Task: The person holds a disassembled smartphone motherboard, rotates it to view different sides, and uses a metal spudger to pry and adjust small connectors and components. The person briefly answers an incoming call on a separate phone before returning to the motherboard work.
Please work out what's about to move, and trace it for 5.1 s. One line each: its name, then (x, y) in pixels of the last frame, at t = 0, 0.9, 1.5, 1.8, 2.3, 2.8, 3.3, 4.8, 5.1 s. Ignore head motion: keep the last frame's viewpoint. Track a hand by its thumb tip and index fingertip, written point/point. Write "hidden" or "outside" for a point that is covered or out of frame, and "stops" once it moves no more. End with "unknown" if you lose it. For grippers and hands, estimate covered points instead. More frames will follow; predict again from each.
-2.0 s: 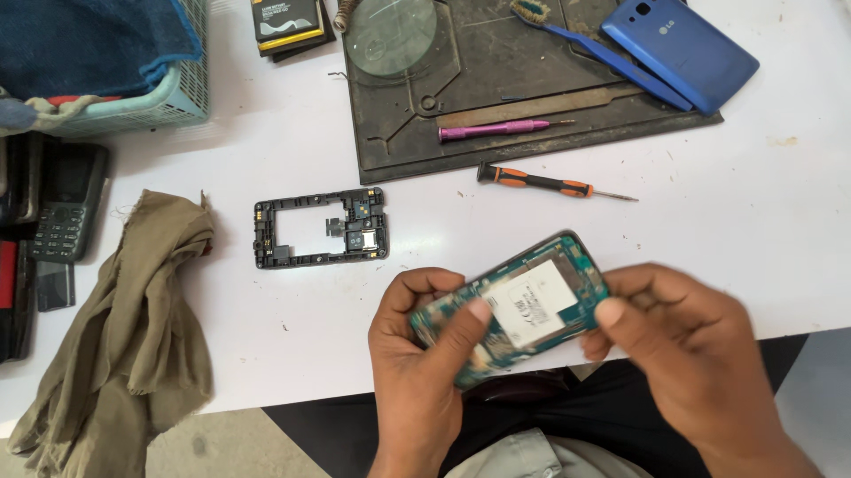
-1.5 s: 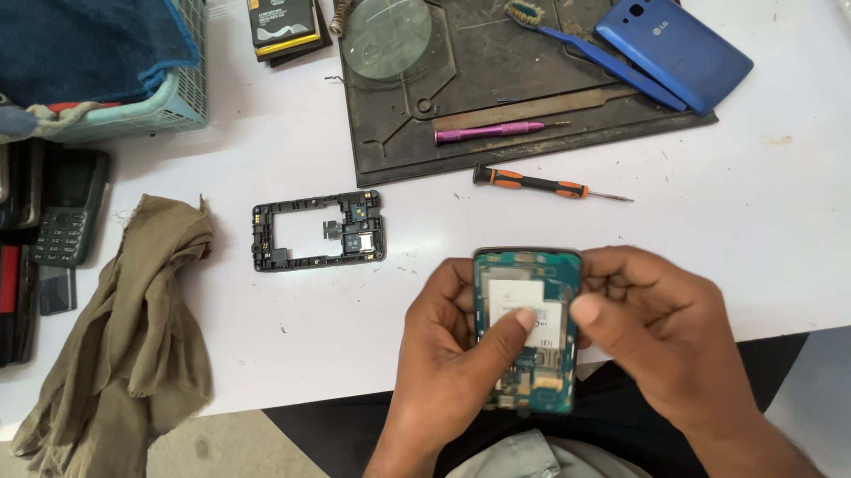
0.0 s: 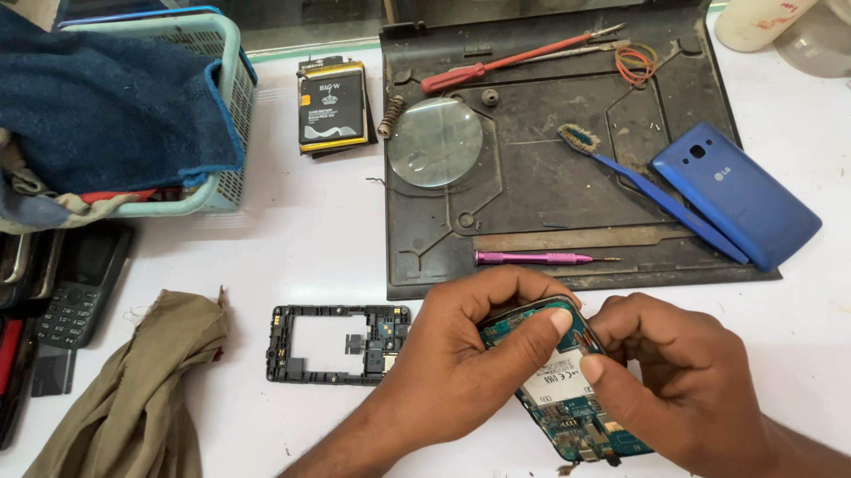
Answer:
opened smartphone with green motherboard: (561, 380) (532, 352) (530, 337) (524, 334) (521, 328) (516, 322) (540, 275) (553, 283) (592, 362)
left hand: (560, 323)/(570, 312) (512, 290)/(523, 286) (516, 314)/(507, 264) (519, 316)/(509, 266) (508, 301)/(497, 255) (498, 298)/(488, 249) (488, 272)/(487, 256) (527, 317)/(534, 314) (565, 383)/(558, 380)
right hand: (591, 370)/(592, 358) (590, 364)/(574, 342) (627, 331)/(587, 328) (593, 353)/(583, 336) (620, 332)/(582, 323) (599, 341)/(579, 325) (623, 311)/(599, 301) (616, 328)/(595, 307) (617, 336)/(592, 305)

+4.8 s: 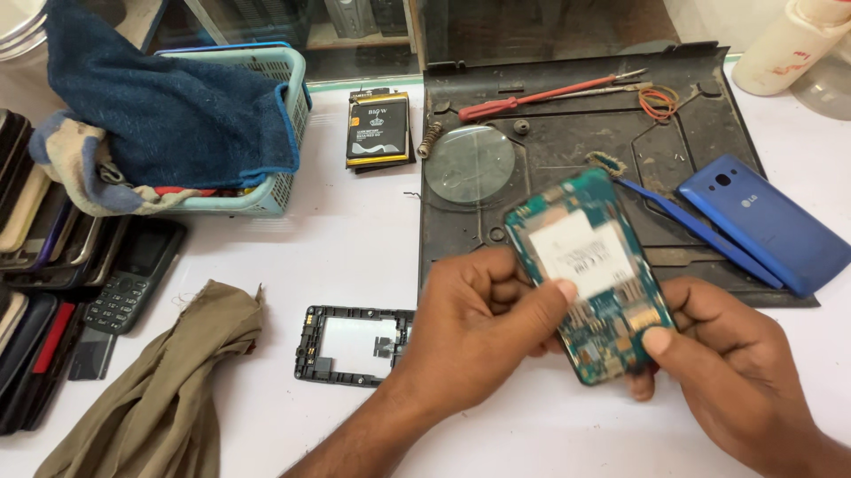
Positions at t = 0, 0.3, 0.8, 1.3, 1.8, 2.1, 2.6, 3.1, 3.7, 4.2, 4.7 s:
opened smartphone with green motherboard: (589, 276) (633, 360) (625, 382) (616, 398) (618, 394) (615, 397) (622, 409) (612, 349) (618, 295) (598, 266) (603, 273)
left hand: (567, 293)/(571, 297) (607, 371)/(597, 375) (605, 350)/(604, 354) (605, 357)/(613, 345) (614, 367)/(621, 346) (611, 364)/(615, 352) (616, 364)/(600, 342) (589, 317)/(585, 308) (586, 318)/(598, 306) (569, 297)/(571, 290) (574, 301)/(580, 293)
right hand: (655, 333)/(631, 314) (659, 337)/(629, 308) (650, 364)/(624, 335) (663, 354)/(633, 359) (670, 353)/(641, 354) (667, 350)/(638, 347) (645, 349)/(636, 349) (640, 347)/(603, 311) (666, 312)/(613, 292) (640, 342)/(607, 311) (654, 323)/(604, 310)

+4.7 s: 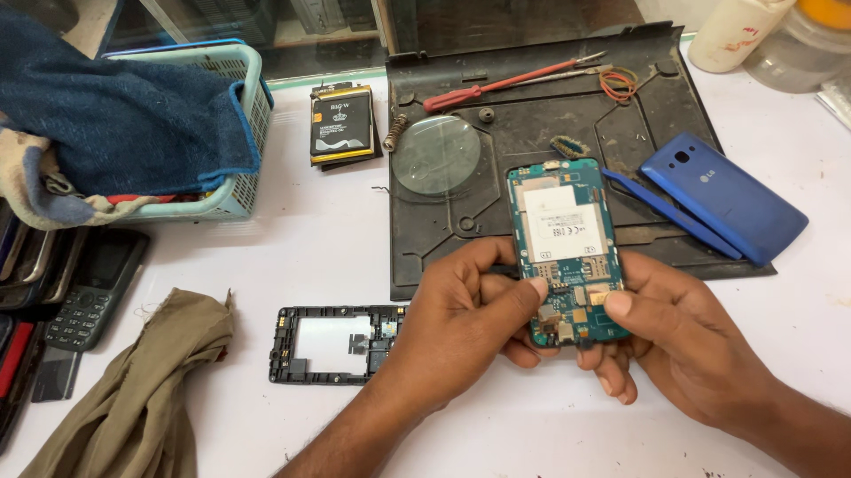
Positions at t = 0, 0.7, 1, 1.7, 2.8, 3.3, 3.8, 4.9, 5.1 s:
opened smartphone with green motherboard: (568, 252) (587, 258) (591, 259) (594, 259) (592, 275) (583, 308) (580, 319) (569, 322) (568, 323)
left hand: (540, 280)/(547, 273) (541, 309)/(566, 257) (545, 323)/(568, 256) (563, 325)/(568, 275) (564, 308)/(561, 313) (549, 289)/(554, 287) (548, 296)/(560, 286) (547, 314)/(556, 294) (548, 316)/(554, 290)
right hand: (619, 297)/(572, 289) (607, 297)/(582, 295) (617, 293)/(585, 291) (612, 314)/(587, 287) (630, 291)/(593, 293) (616, 312)/(574, 297) (623, 309)/(583, 295) (633, 296)/(606, 304) (635, 294)/(606, 305)

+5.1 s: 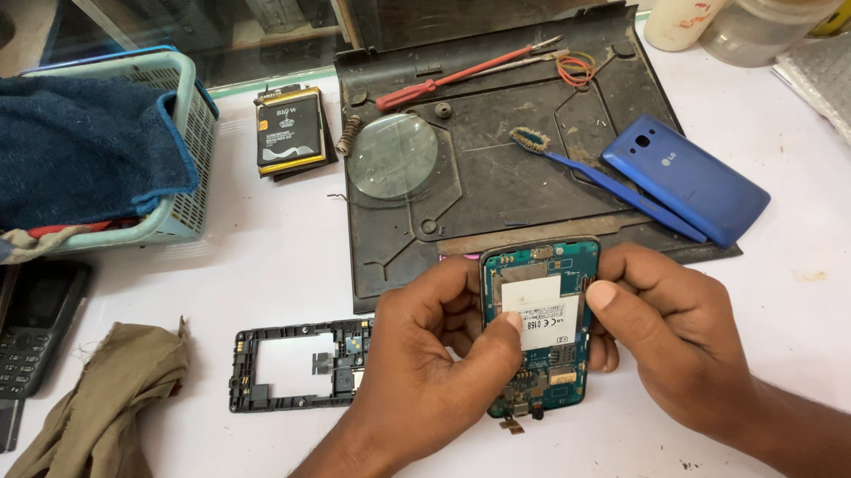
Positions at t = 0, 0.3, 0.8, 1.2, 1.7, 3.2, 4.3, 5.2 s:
opened smartphone with green motherboard: (537, 329) (535, 330) (534, 333) (535, 333) (520, 363) (568, 362) (192, 340) (227, 333)
bundle of blue and striped cloths: (82, 150) (82, 150) (82, 150) (82, 150) (82, 150) (82, 150) (77, 147) outside
left hand: (512, 326)/(520, 297) (513, 329)/(516, 297) (511, 330)/(514, 287) (511, 327)/(515, 288) (528, 332)/(511, 290) (532, 313)/(533, 302) (139, 276)/(158, 267) (187, 279)/(202, 271)
right hand: (604, 292)/(577, 304) (591, 303)/(570, 293) (590, 296)/(573, 303) (599, 299)/(573, 312) (588, 319)/(558, 314) (588, 300)/(574, 287) outside outside

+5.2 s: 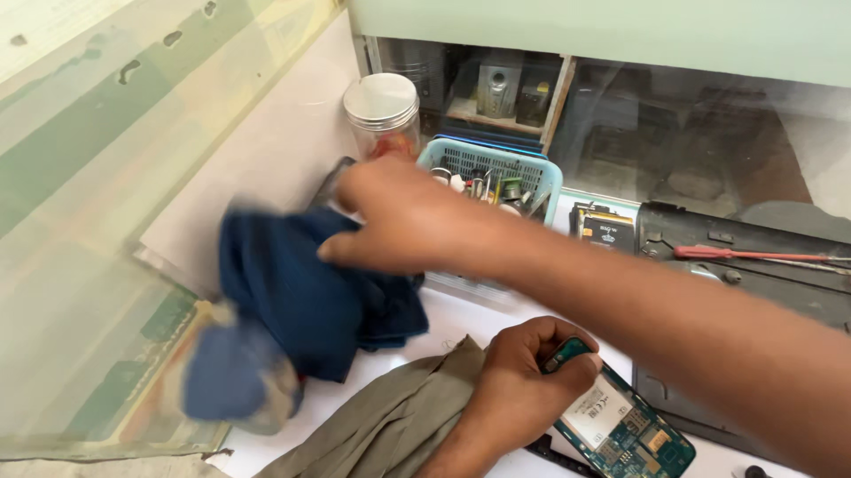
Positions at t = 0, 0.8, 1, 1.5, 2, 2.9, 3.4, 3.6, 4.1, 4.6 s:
opened smartphone with green motherboard: (614, 418) (594, 380) (591, 375) (588, 376) (577, 371) (578, 372) (579, 370) (581, 369) (595, 390) (603, 420)
bundle of blue and striped cloths: (299, 299) (417, 357) stops
light blue plastic tool basket: (485, 199) (485, 199) (485, 199) (489, 219) (501, 243) stops
right hand: (323, 255)/(347, 214) (528, 171)/(504, 169) (532, 175)/(506, 179) (552, 240)/(541, 245) (538, 247)/(480, 233) (519, 217)/(501, 185) (516, 255)/(507, 246) (516, 257)/(513, 251) (510, 268)/(508, 263) (563, 159)/(550, 166)

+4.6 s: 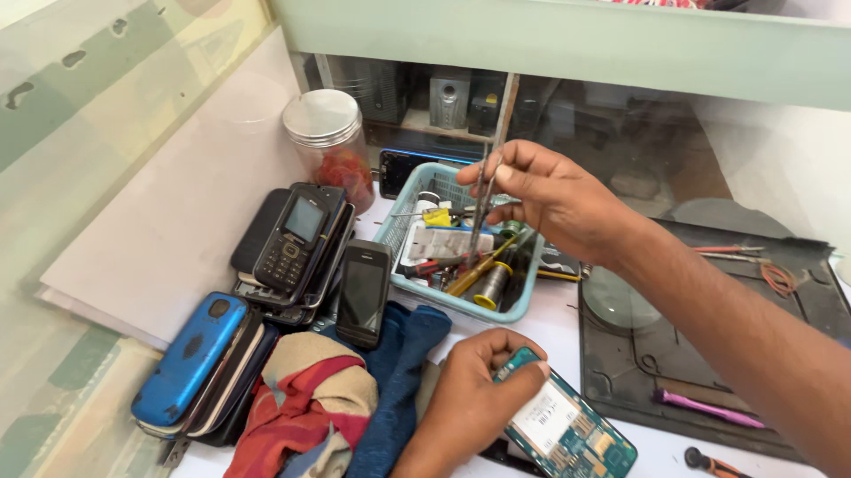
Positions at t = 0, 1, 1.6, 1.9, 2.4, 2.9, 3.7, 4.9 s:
opened smartphone with green motherboard: (558, 422) outside outside outside outside outside outside outside
metal tweezers: (481, 202) outside outside outside outside outside outside outside
left hand: (541, 369)/(541, 364) outside outside outside outside outside outside outside
right hand: (503, 169)/(492, 176) outside outside outside outside outside outside outside

